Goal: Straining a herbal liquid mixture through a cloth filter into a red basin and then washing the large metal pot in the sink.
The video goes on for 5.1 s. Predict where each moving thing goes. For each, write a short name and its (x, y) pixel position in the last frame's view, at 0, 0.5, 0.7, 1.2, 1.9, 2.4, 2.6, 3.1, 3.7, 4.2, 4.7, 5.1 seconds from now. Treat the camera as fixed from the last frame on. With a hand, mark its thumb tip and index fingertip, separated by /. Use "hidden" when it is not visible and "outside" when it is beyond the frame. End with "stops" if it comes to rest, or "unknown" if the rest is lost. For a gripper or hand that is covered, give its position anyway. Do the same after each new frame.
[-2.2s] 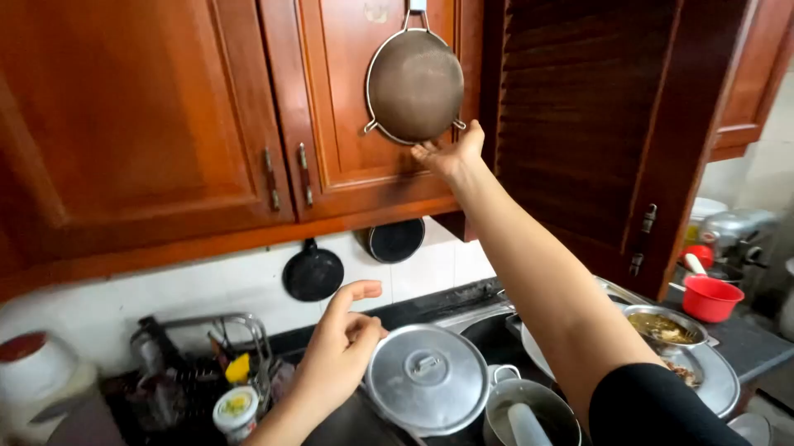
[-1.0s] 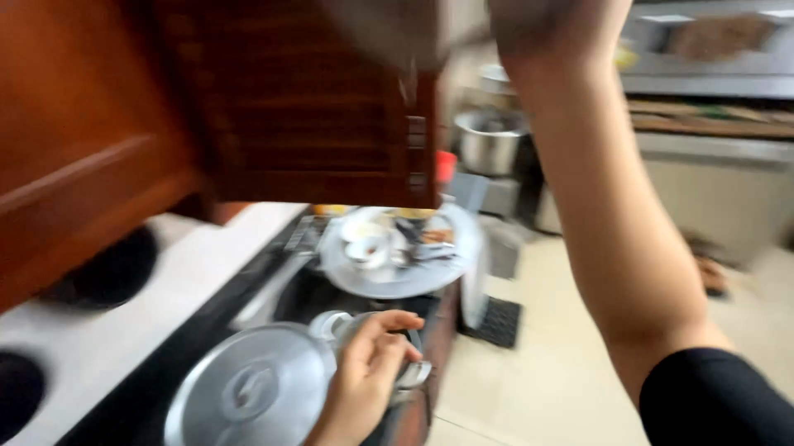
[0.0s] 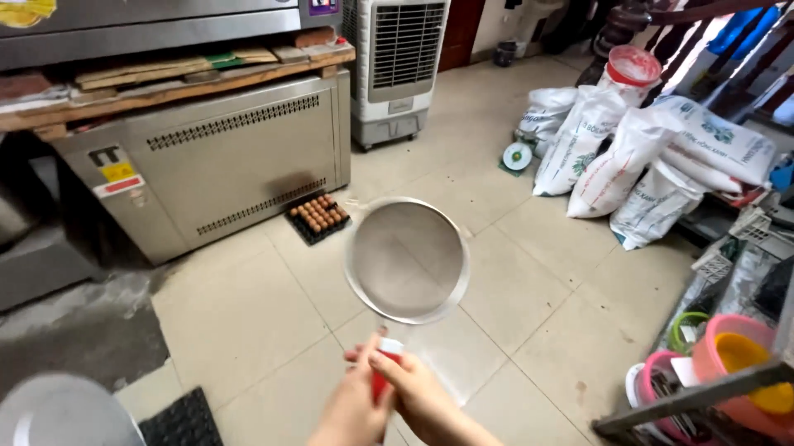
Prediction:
mesh strainer with red handle: (407, 273) (423, 175) (404, 128) (379, 47) (444, 60) (588, 118) (608, 107) (677, 102) outside outside outside outside
brown filter cloth: (137, 13) (137, 13) (137, 13) (137, 13) outside (512, 89) (569, 69) (620, 95) outside outside outside outside
left hand: (394, 379)/(377, 331) (325, 242)/(333, 233) (309, 155)/(317, 152) (277, 33)/(283, 39) outside (533, 74)/(537, 84) (570, 52)/(576, 66) (629, 86)/(633, 94) outside outside outside outside
right hand: (384, 350)/(361, 355) (418, 233)/(415, 234) (401, 192)/(399, 194) (380, 113)/(380, 117) (426, 122)/(425, 127) (542, 175)/(541, 180) (562, 162)/(562, 168) (618, 154)/(616, 162) outside/(792, 243) outside outside outside

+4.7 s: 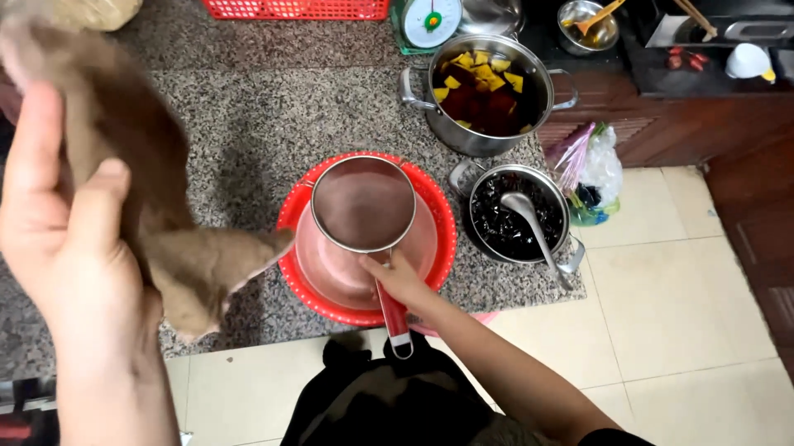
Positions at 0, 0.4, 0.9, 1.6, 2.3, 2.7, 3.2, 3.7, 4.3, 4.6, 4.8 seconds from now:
mesh strainer with red handle: (365, 213) (347, 184) (347, 184) (347, 184) (363, 233) (304, 288) (338, 247) (346, 206) (331, 226) (250, 210) (255, 192)
brown filter cloth: (143, 186) (310, 125) (311, 88) (336, 208) (356, 182) (328, 206) (333, 211) (354, 160) (356, 192) (350, 203) (328, 197)
red plastic basin: (366, 240) (366, 240) (366, 240) (366, 240) (366, 240) (366, 240) (366, 240) (343, 249) (328, 236) (310, 208) (308, 189)
left hand: (119, 170)/(55, 92) (305, 81)/outside (272, 4)/outside (258, 246)/(244, 219) (386, 212)/(379, 188) (360, 244)/(352, 216) (312, 270)/(316, 228) (329, 236)/(336, 212) (318, 239)/(325, 211) (308, 249)/(308, 203) (366, 265)/(365, 237)
right hand: (363, 263)/(373, 254) (334, 279)/(361, 179) (349, 157)/(349, 153) (393, 264)/(385, 257) (343, 287)/(369, 277) (382, 291)/(383, 278) (422, 256)/(417, 245) (413, 249)/(427, 231) (374, 291)/(368, 297) (345, 336)/(334, 323) (393, 297)/(381, 288)

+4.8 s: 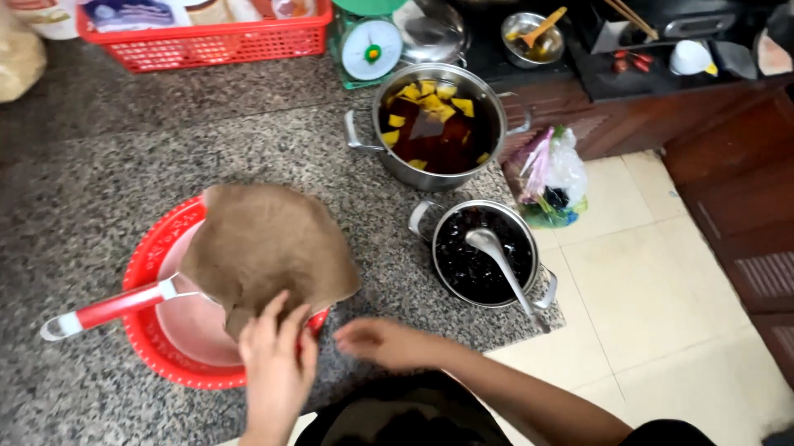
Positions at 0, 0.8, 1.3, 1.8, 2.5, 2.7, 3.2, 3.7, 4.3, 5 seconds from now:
mesh strainer with red handle: (167, 289) (173, 305) (191, 293) (197, 289) (72, 179) stops
brown filter cloth: (270, 251) (270, 251) (287, 272) (282, 275) (303, 243) stops
left hand: (307, 332)/(301, 304) (187, 295)/(147, 306) (210, 284)/(196, 301) (208, 280)/(201, 282) (398, 343)/(407, 317) (420, 345)/(433, 330) (569, 403)/(591, 398) (597, 281)/(614, 270) (656, 57)/(664, 45) outside
right hand: (347, 350)/(335, 340) (399, 277)/(389, 273) (387, 302)/(378, 297) (379, 311)/(371, 305) (423, 315)/(417, 304) (500, 336)/(495, 322) outside/(639, 431) (648, 377)/(643, 365) (726, 184)/(720, 178) outside

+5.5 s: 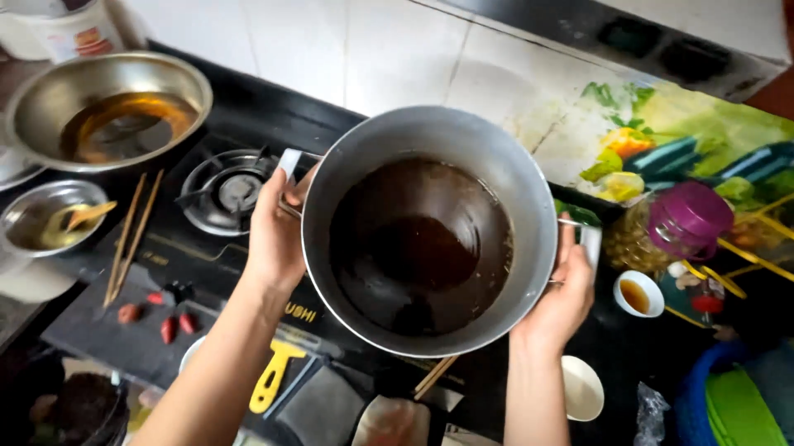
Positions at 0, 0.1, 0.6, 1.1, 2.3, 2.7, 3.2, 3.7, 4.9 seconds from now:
large aluminium pot with two handles: (428, 230) (396, 257) outside outside hidden hidden outside outside outside
left hand: (278, 176)/(301, 196) (230, 194)/(246, 226) outside unknown
right hand: (584, 254)/(566, 275) (582, 261)/(557, 290) outside outside outside outside outside outside outside

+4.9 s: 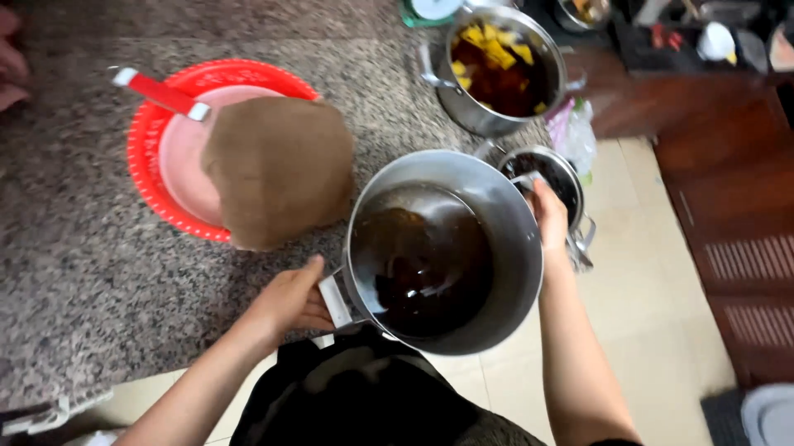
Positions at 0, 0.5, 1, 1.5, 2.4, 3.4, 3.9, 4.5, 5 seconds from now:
large aluminium pot with two handles: (444, 251) (472, 263) (499, 251) (509, 257) (512, 252) (506, 241) (510, 234) (509, 223) (513, 218)
left hand: (318, 259)/(342, 293) (326, 277)/(348, 307) (347, 258)/(365, 279) (357, 264)/(375, 284) (364, 272)/(382, 289) (363, 270)/(378, 286) (365, 273)/(378, 290) (364, 269)/(372, 284) (365, 269)/(373, 284)
right hand: (539, 180)/(536, 202) (575, 169)/(572, 183) (590, 130)/(584, 143) (592, 126)/(585, 142) (584, 111)/(584, 133) (565, 91)/(572, 111) (558, 79)/(566, 95) (542, 66)/(559, 81) (532, 61)/(552, 64)

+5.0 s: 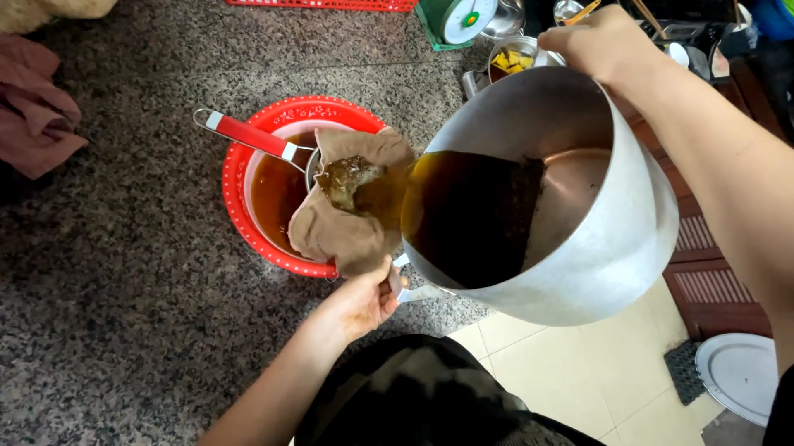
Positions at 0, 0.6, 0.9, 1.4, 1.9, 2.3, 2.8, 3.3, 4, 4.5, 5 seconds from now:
large aluminium pot with two handles: (533, 193) (531, 182) (522, 187) (535, 209) (561, 198) (531, 233) (530, 226) (540, 205) (538, 206) (532, 196) (519, 175)
left hand: (386, 257)/(396, 271) (384, 253)/(394, 266) (381, 254)/(398, 267) (381, 232)/(401, 257) (385, 205)/(399, 234) (395, 202)/(423, 224) (367, 260)/(380, 265) (385, 272)/(399, 275) (390, 283)/(405, 289) (392, 291)/(405, 296) (391, 296)/(406, 293)
right hand: (547, 41)/(562, 45) (531, 28)/(544, 28) (558, 43)/(570, 54) (651, 106)/(637, 120) (741, 130)/(720, 166) (646, 158)/(634, 181) (640, 110)/(639, 142) (614, 62)/(611, 63) (555, 68)/(561, 53) (484, 57)/(497, 56) (452, 50)/(448, 48)

